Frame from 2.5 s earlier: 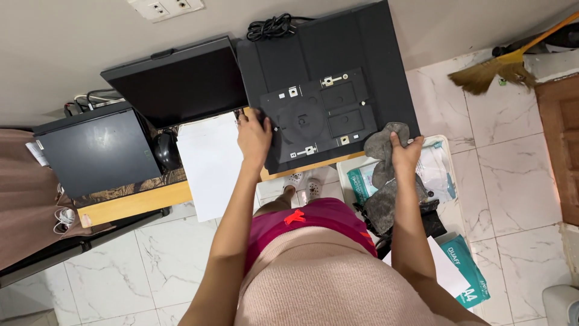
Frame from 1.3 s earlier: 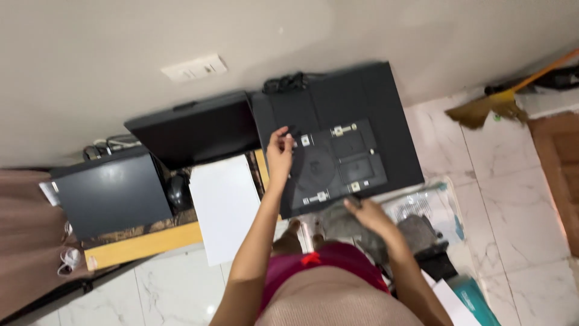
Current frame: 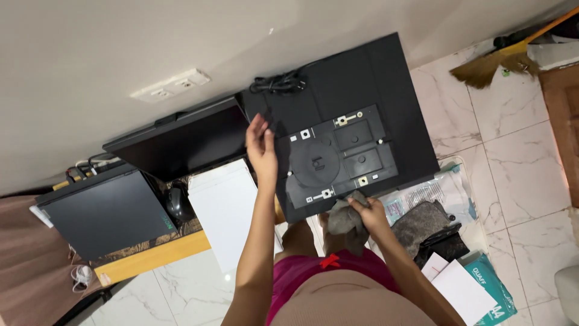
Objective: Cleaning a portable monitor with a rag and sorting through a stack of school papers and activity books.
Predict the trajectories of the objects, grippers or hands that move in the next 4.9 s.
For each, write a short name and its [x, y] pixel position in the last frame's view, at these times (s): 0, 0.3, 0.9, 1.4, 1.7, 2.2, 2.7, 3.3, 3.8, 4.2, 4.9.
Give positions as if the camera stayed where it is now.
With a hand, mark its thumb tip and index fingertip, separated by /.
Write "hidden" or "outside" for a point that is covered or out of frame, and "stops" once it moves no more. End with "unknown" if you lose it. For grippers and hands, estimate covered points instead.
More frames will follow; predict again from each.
gray rag: [346, 221] [345, 220] [350, 220] [410, 196] [412, 198] [394, 200] [387, 197] [370, 248] [375, 210] [360, 199] [346, 215]
black plastic disc tray: [337, 156] [337, 156] [337, 156] [337, 156] [337, 156] [337, 156] [331, 156] [339, 161] [353, 133] [332, 166] [302, 167]
black printer: [338, 125] [339, 128] [342, 135] [338, 138] stops
left hand: [269, 132]/[259, 116] [271, 165]/[260, 154] [272, 171]/[261, 163] [303, 221]/[280, 202] [309, 224]/[278, 203] [302, 210]/[280, 198] [294, 194]/[283, 190] [306, 204]/[300, 197] [302, 219]/[283, 194] [303, 194]/[283, 178] [291, 203]/[268, 191]
right hand: [351, 200]/[350, 203] [349, 199]/[348, 205] [350, 200]/[362, 208] [426, 175]/[446, 163] [426, 176]/[434, 165] [407, 176]/[410, 159] [395, 177]/[397, 159] [364, 209]/[358, 208] [369, 188]/[373, 184] [351, 183]/[355, 169] [339, 189]/[349, 174]

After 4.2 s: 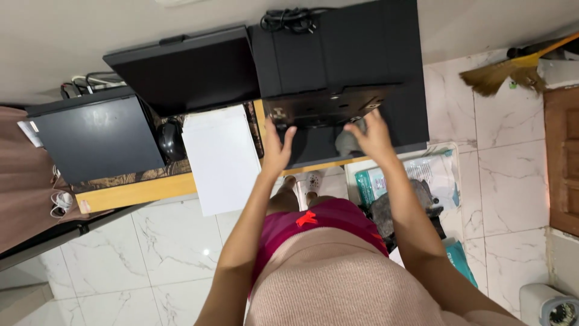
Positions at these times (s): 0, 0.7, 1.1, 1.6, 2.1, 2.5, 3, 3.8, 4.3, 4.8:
gray rag: [349, 140] [333, 159] [329, 158] [336, 146] [337, 147] [338, 146] [338, 139] [343, 121] [354, 137] [349, 136]
black plastic disc tray: [327, 105] [298, 106] [299, 104] [296, 102] [295, 102] [295, 101] [296, 100] [317, 95] [343, 112] [366, 76]
coiled black power cord: [289, 21] [289, 21] [289, 21] [289, 21] [289, 21] [289, 21] [289, 21] [289, 21] [289, 21] [299, 15]
left hand: [294, 125]/[277, 108] [281, 139]/[260, 123] [281, 137]/[262, 119] [264, 106]/[257, 96] [265, 106]/[256, 93] [262, 101]/[255, 87] [263, 96]/[256, 84] [266, 117]/[256, 106] [287, 107]/[289, 99] [289, 30]/outside
right hand: [344, 124]/[350, 110] [331, 133]/[343, 119] [331, 132]/[343, 118] [332, 115]/[338, 91] [332, 116]/[336, 92] [334, 114]/[337, 89] [333, 110]/[336, 89] [351, 100]/[360, 92] [358, 119]/[363, 113] [374, 104]/[371, 105]

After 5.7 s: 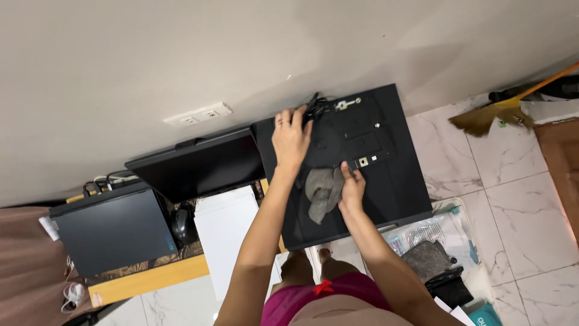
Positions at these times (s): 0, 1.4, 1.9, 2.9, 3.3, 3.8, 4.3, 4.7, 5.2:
gray rag: [323, 191] [367, 231] [373, 246] [283, 287] [271, 320] outside outside outside outside
black plastic disc tray: [346, 136] [324, 137] stops
coiled black power cord: [312, 109] [298, 126] stops
stack of white papers: [228, 237] [228, 237] [228, 237] [231, 245] [223, 273] outside outside outside outside
left hand: [309, 121]/[304, 106] [297, 217]/[276, 203] [290, 244]/[267, 230] [224, 279]/[221, 270] [213, 306]/[214, 292] outside outside outside outside
right hand: [344, 162]/[341, 167] [369, 204]/[367, 202] [377, 216]/[386, 215] [267, 269]/[274, 261] [259, 302]/[267, 292] outside outside outside outside

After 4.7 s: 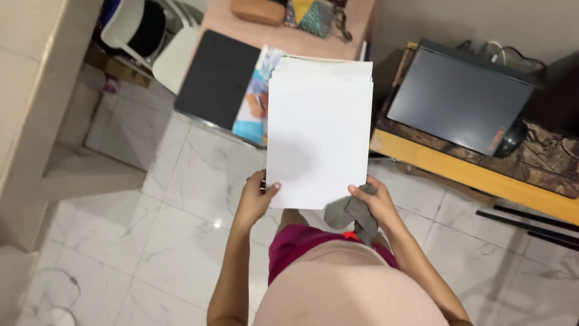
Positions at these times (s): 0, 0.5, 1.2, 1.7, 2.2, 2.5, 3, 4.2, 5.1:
gray rag: [352, 213] [296, 174] [309, 176] [471, 275] outside outside outside outside outside
stack of white papers: [319, 133] [286, 97] [281, 91] [275, 117] stops
left hand: [278, 185]/[273, 173] [236, 125]/[235, 119] [262, 121]/[254, 89] [461, 237]/[489, 219] outside outside outside outside outside
right hand: [350, 187]/[352, 179] [297, 148]/[305, 148] [313, 147]/[328, 146] [507, 262]/[488, 268] outside outside outside outside outside

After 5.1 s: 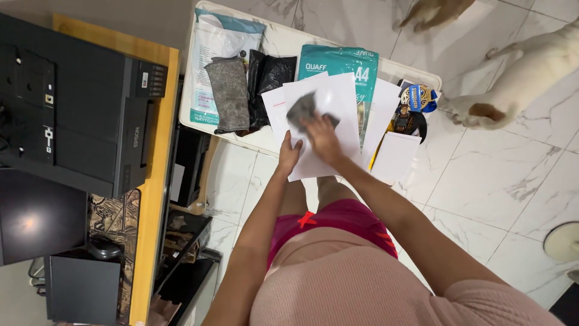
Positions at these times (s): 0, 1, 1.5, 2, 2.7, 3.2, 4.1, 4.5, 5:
gray rag: [308, 112] [277, 198] outside outside outside outside outside outside outside
glossy white sheet: [323, 127] [232, 179] [177, 320] outside outside outside outside outside outside
left hand: [301, 141]/[294, 128] [208, 228]/[198, 215] outside outside outside outside outside outside outside
right hand: [309, 130]/[305, 114] [254, 182]/[255, 179] outside outside outside outside outside outside outside

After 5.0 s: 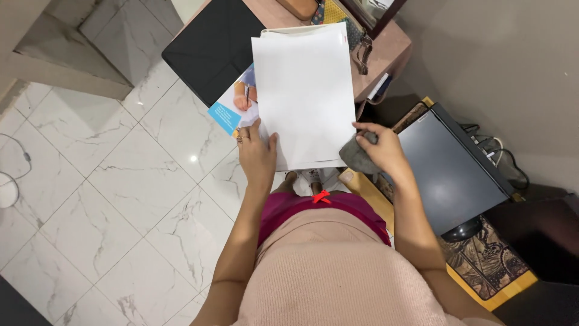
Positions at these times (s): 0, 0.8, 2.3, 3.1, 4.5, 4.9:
gray rag: [359, 154] [352, 152] [354, 143] [372, 149] [396, 153] [391, 155]
stack of white papers: [305, 97] [305, 97] [302, 160] [302, 160] [308, 99] [306, 97]
glossy white sheet: [303, 101] [306, 99] [301, 93] [301, 93] [391, 92] [398, 89]
left hand: [276, 136]/[257, 119] [281, 129]/[266, 112] [265, 113]/[260, 109] [270, 121]/[272, 113] [276, 120]/[258, 105] [272, 115]/[257, 103]
right hand: [358, 138]/[357, 123] [347, 137]/[357, 115] [350, 123]/[353, 109] [371, 117]/[373, 102] [387, 129]/[389, 113] [390, 129]/[390, 113]

